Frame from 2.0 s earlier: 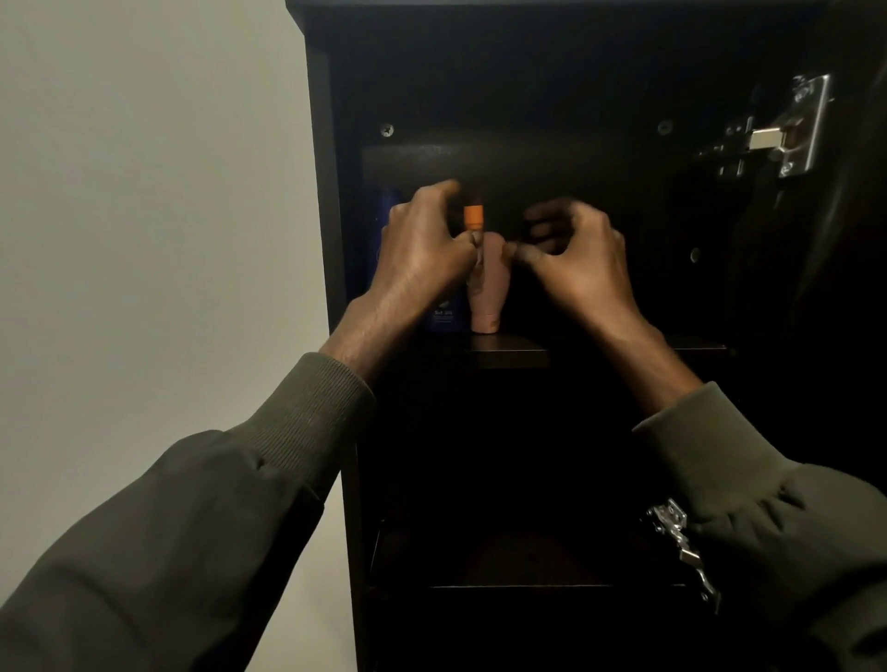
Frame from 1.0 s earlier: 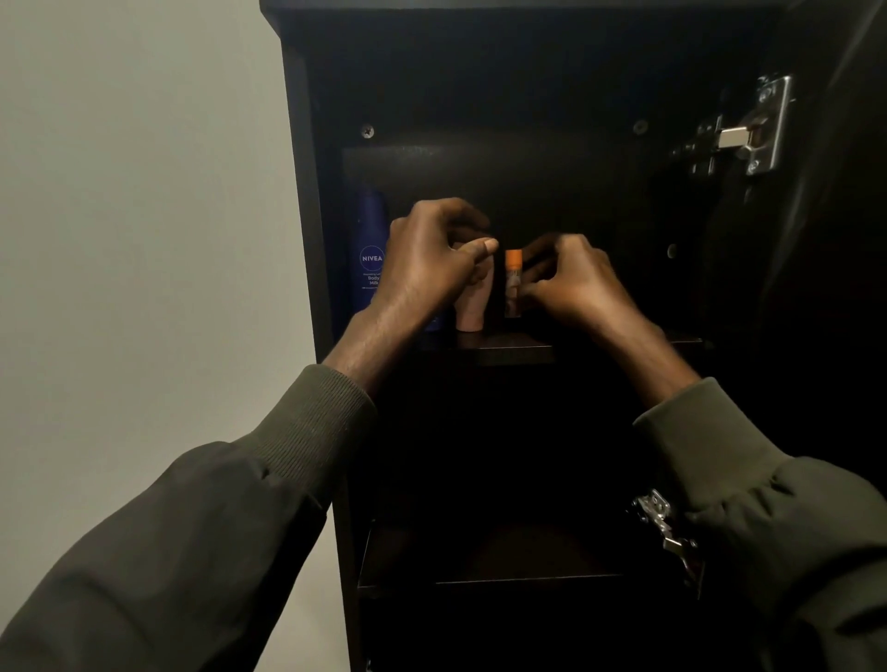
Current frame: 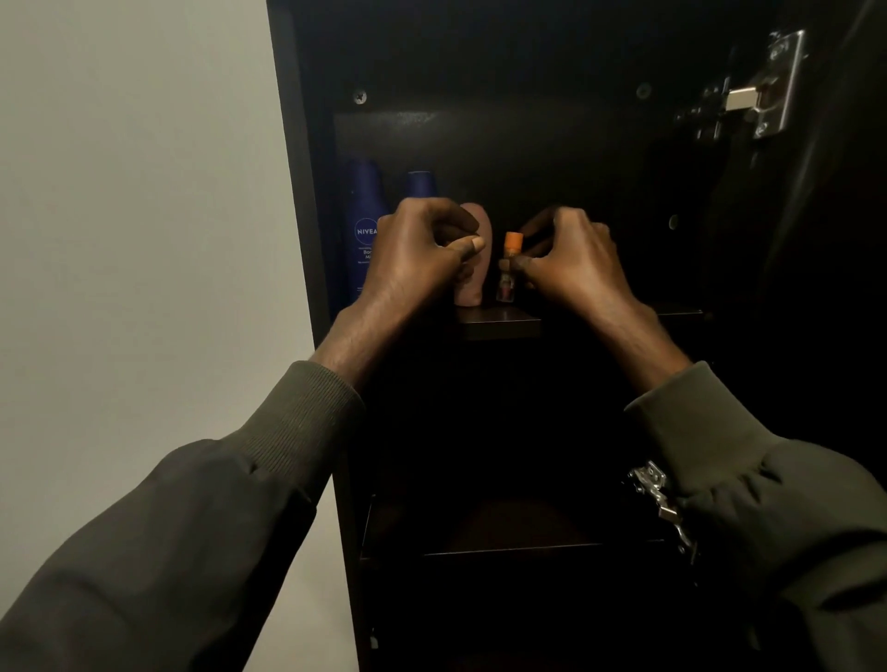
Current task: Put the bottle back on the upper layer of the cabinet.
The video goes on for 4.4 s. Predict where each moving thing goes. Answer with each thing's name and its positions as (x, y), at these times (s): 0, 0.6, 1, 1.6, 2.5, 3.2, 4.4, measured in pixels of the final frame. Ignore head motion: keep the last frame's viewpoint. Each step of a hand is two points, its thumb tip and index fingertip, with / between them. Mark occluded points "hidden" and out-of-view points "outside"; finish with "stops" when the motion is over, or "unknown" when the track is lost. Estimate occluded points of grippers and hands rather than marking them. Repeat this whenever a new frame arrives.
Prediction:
left hand: (478, 237)/(475, 219) (479, 241)/(476, 223) (479, 240)/(474, 225) (478, 246)/(472, 228) (483, 250)/(480, 233) (475, 519)/(481, 504) outside
right hand: (506, 254)/(525, 223) (501, 275)/(522, 237) (501, 274)/(521, 238) (505, 279)/(519, 247) (515, 262)/(542, 216) (486, 538)/(497, 503) outside

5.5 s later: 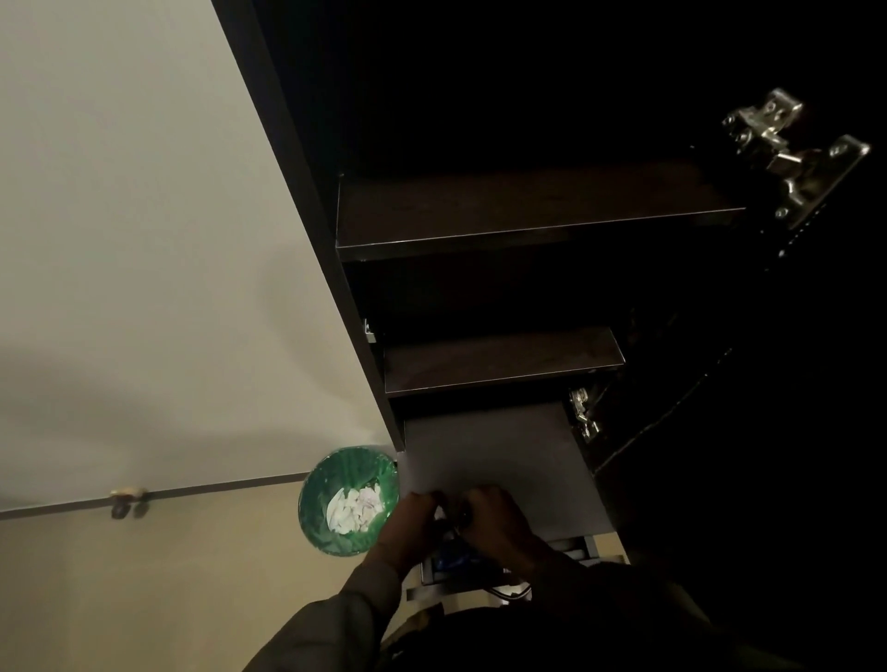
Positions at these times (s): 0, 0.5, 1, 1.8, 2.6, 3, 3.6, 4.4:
small black-capped bottle with blue label: hidden (448, 490) (520, 284) hidden outside outside stops
nail polish bottle with pale pink cap: (439, 515) (441, 466) (490, 255) hidden hidden hidden hidden outside
left hand: (448, 523)/(445, 509) (443, 463)/(448, 456) (490, 241)/(504, 205) unknown
right hand: (454, 520)/(459, 514) (461, 482)/(454, 477) (515, 256)/(512, 228) unknown

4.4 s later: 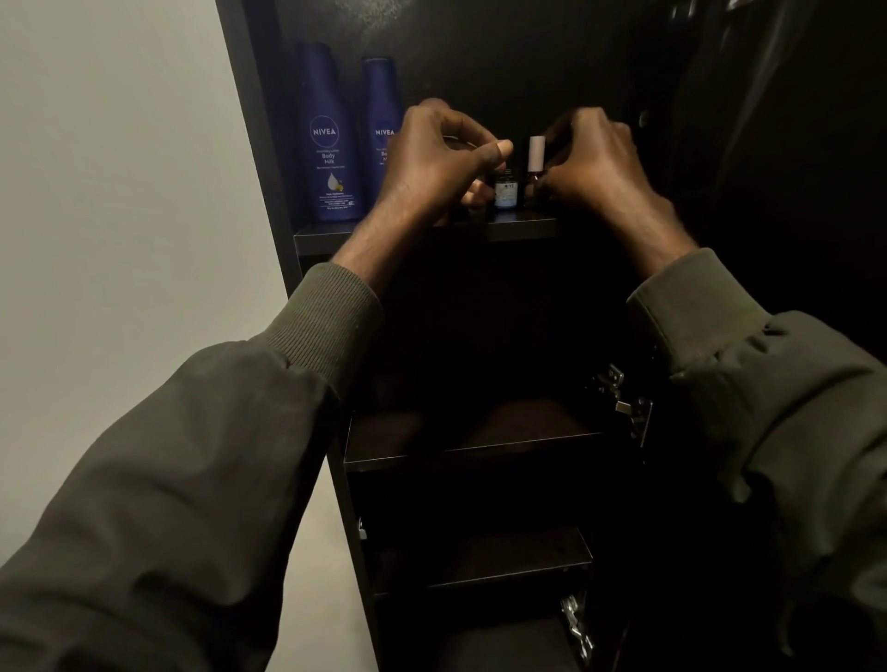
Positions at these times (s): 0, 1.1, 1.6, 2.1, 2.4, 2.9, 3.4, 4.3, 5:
dark nail polish bottle with black cap: outside outside outside outside outside outside outside (467, 545) (535, 190)
left hand: (502, 145)/(495, 151) (476, 249)/(483, 248) (450, 566)/(458, 576) outside outside outside outside (474, 581)/(474, 551) (507, 225)/(512, 193)
right hand: (534, 176)/(552, 126) (541, 279)/(561, 260) (482, 590)/(486, 586) outside outside outside outside (462, 554)/(463, 536) (526, 179)/(544, 137)

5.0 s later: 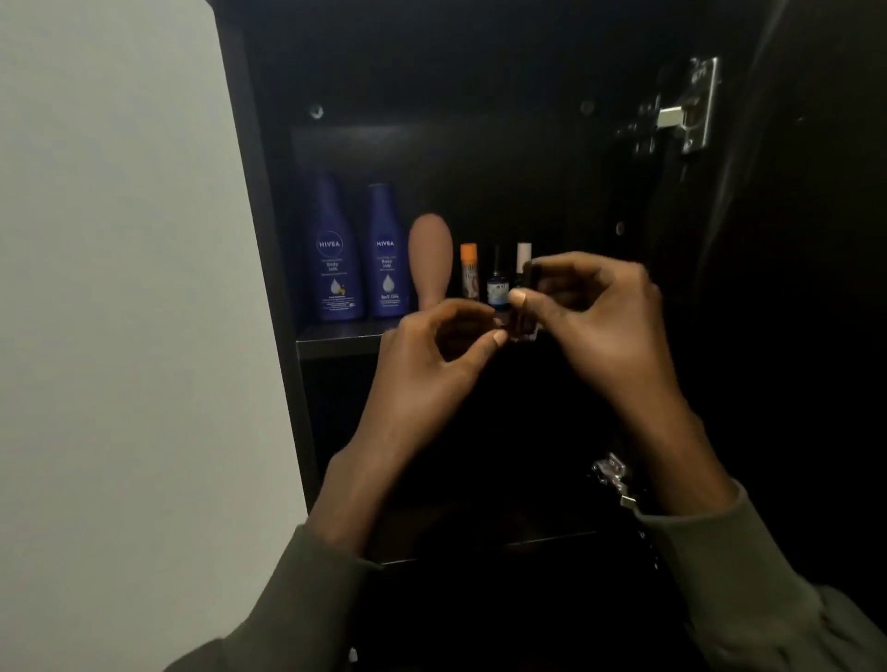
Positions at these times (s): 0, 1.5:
dark nail polish bottle with black cap: (525, 305) (547, 278)
left hand: (501, 338)/(504, 308) (431, 240)/(419, 206)
right hand: (516, 294)/(531, 257) (553, 223)/(581, 170)

